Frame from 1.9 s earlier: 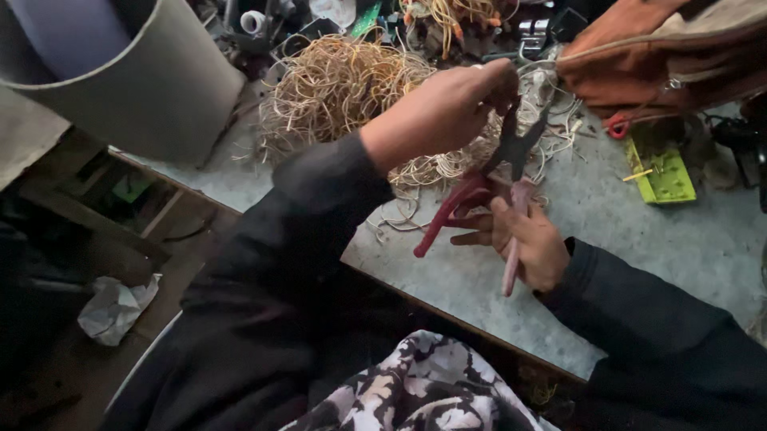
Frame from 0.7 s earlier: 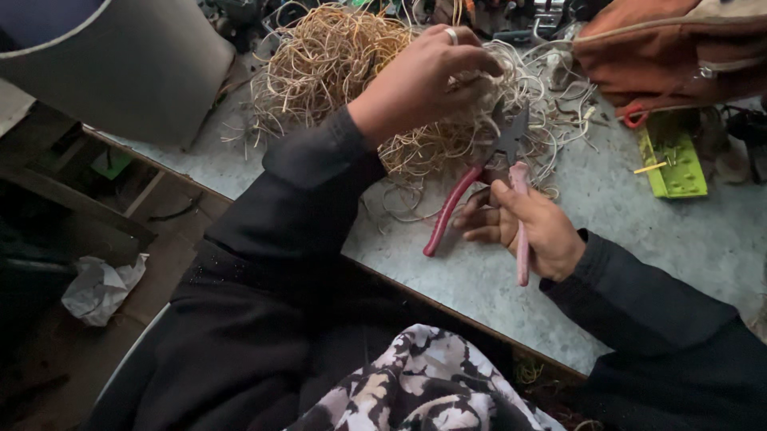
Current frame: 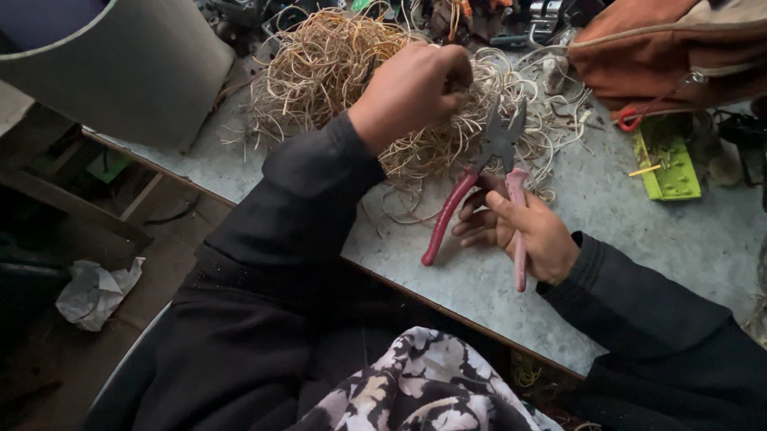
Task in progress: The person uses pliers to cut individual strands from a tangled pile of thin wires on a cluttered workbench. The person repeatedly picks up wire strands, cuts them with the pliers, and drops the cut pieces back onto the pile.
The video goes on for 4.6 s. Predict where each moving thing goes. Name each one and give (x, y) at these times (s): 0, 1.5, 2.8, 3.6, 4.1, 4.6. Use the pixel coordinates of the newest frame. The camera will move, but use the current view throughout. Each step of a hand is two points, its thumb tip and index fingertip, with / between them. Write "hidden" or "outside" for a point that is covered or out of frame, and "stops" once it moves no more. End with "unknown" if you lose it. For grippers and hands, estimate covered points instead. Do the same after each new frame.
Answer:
pliers with red and pink handles: (495, 165) (496, 171) (497, 185) (461, 214) (458, 231) (455, 227)
left hand: (465, 98)/(461, 79) (507, 124)/(519, 112) (515, 116)/(521, 106) (506, 115)/(517, 104) (508, 133)/(515, 126) (490, 145)/(504, 153)
right hand: (495, 196)/(468, 185) (497, 204)/(463, 175) (487, 211)/(477, 213) (467, 249)/(445, 231) (468, 257)/(438, 242) (466, 260)/(435, 245)

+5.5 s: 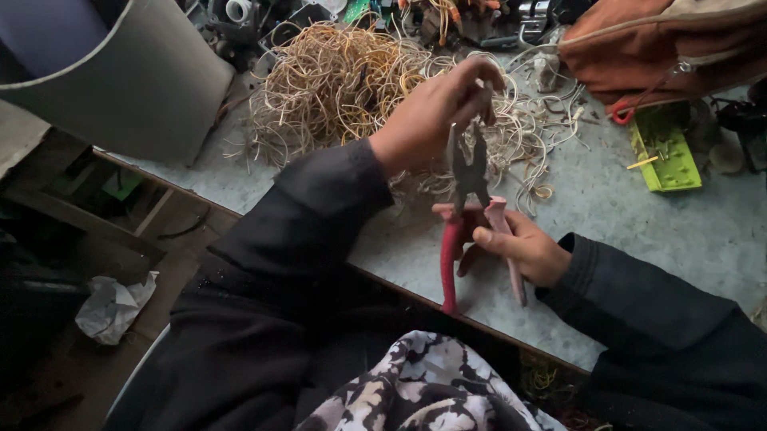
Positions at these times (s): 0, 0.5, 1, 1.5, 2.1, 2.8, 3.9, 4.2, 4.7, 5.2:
pliers with red and pink handles: (471, 200) (485, 178) (477, 187) (477, 187) (478, 184) (484, 177) (491, 180) (495, 177) (478, 177) (478, 174)
small white wire piece: hidden hidden hidden hidden hidden (487, 97) (487, 130) (486, 129) (431, 63) hidden
left hand: (486, 99)/(494, 87) (487, 93)/(495, 83) (481, 111)/(508, 100) (487, 150)/(503, 143) (494, 139)/(500, 135) (479, 107)/(488, 85) (482, 144)/(498, 126) (482, 144)/(498, 128) (456, 81)/(452, 58) (104, 0)/outside
right hand: (480, 233)/(446, 210) (490, 204)/(458, 188) (481, 218)/(450, 199) (480, 216)/(450, 200) (484, 213)/(453, 197) (489, 205)/(458, 194) (504, 211)/(458, 200) (507, 217)/(456, 193) (472, 204)/(459, 207) (475, 195)/(463, 195)

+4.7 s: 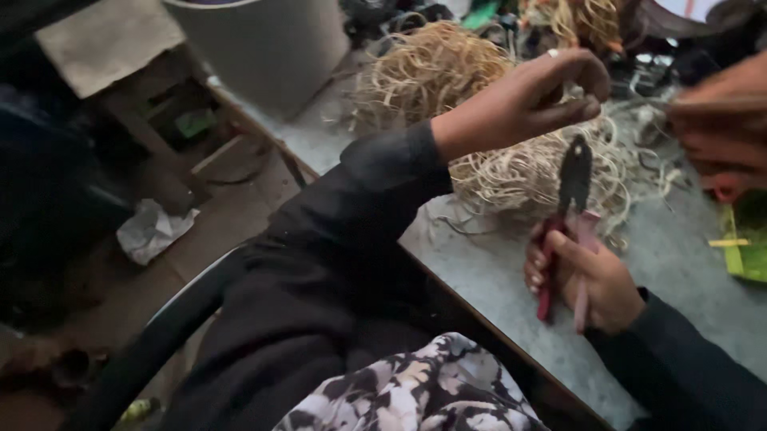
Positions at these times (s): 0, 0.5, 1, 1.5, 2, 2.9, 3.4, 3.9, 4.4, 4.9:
pliers with red and pink handles: (572, 213) (568, 211) (564, 207) (568, 205) (563, 205) (561, 200) (551, 217) (535, 240) (548, 241) (572, 223)
left hand: (595, 115)/(598, 94) outside outside outside outside outside unknown
right hand: (558, 236)/(540, 236) (559, 230)/(543, 227) (553, 226)/(536, 225) (555, 224)/(537, 224) (550, 224)/(535, 225) (548, 229)/(531, 223) (539, 242)/(516, 232) (529, 270)/(502, 253) (542, 268)/(510, 250) (572, 246)/(524, 231)

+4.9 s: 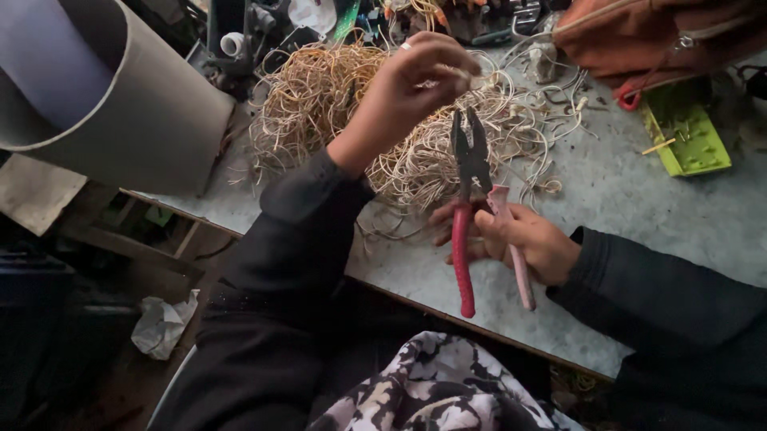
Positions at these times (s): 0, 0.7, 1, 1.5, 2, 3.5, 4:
pliers with red and pink handles: (477, 190) (477, 190) (476, 192) (474, 190) (476, 187) (484, 179) (485, 162)
small white wire piece: (457, 74) (464, 105) (464, 116) (466, 131) (463, 134) hidden hidden
left hand: (465, 83)/(475, 66) (459, 109)/(465, 93) (459, 119)/(467, 105) (461, 134)/(470, 125) (459, 141)/(472, 129) (405, 71)/(406, 56) (35, 89)/(24, 79)
right hand: (481, 215)/(443, 214) (479, 213)/(443, 211) (478, 214)/(443, 208) (479, 214)/(444, 206) (479, 212)/(444, 200) (477, 206)/(462, 212) (482, 179)/(469, 192)

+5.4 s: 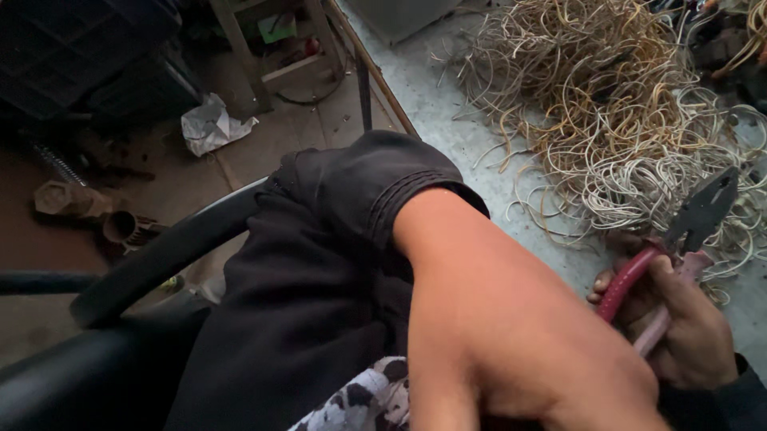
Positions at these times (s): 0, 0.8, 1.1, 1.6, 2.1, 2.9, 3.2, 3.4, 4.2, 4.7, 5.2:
pliers with red and pink handles: (677, 249) (648, 259) (642, 259) (622, 234) (659, 219) (697, 224) (694, 224) (686, 221) (694, 231) stops
left hand: outside (745, 179)/(751, 166) outside outside (754, 119)/outside (729, 160)/(763, 136) (735, 144)/outside (733, 136)/outside (764, 149)/outside outside (766, 182)/outside
right hand: (662, 263)/(622, 262) (655, 250)/(601, 261) (645, 246)/(604, 257) (615, 210)/(582, 234) (629, 233)/(604, 235) (652, 239)/(636, 231) (653, 246)/(637, 232) (654, 243)/(631, 229) (675, 264)/(646, 229) (676, 264)/(651, 224) (680, 262)/(654, 221)

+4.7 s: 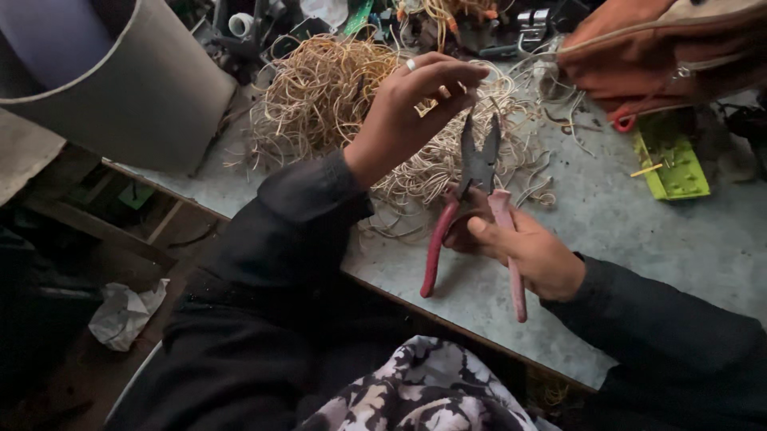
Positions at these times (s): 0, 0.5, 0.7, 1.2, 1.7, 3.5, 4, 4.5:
small white wire piece: (477, 91) (486, 134) (488, 146) (480, 152) (482, 149) hidden hidden hidden
left hand: (470, 101)/(479, 79) (479, 131)/(491, 120) (479, 146)/(492, 139) (478, 149)/(485, 141) (479, 150)/(485, 139) unknown
right hand: (479, 220)/(453, 196) (481, 215)/(453, 191) (482, 215)/(454, 190) (487, 212)/(455, 185) (487, 215)/(454, 180) (475, 211)/(464, 217) (469, 213)/(454, 211) (472, 214)/(455, 210)

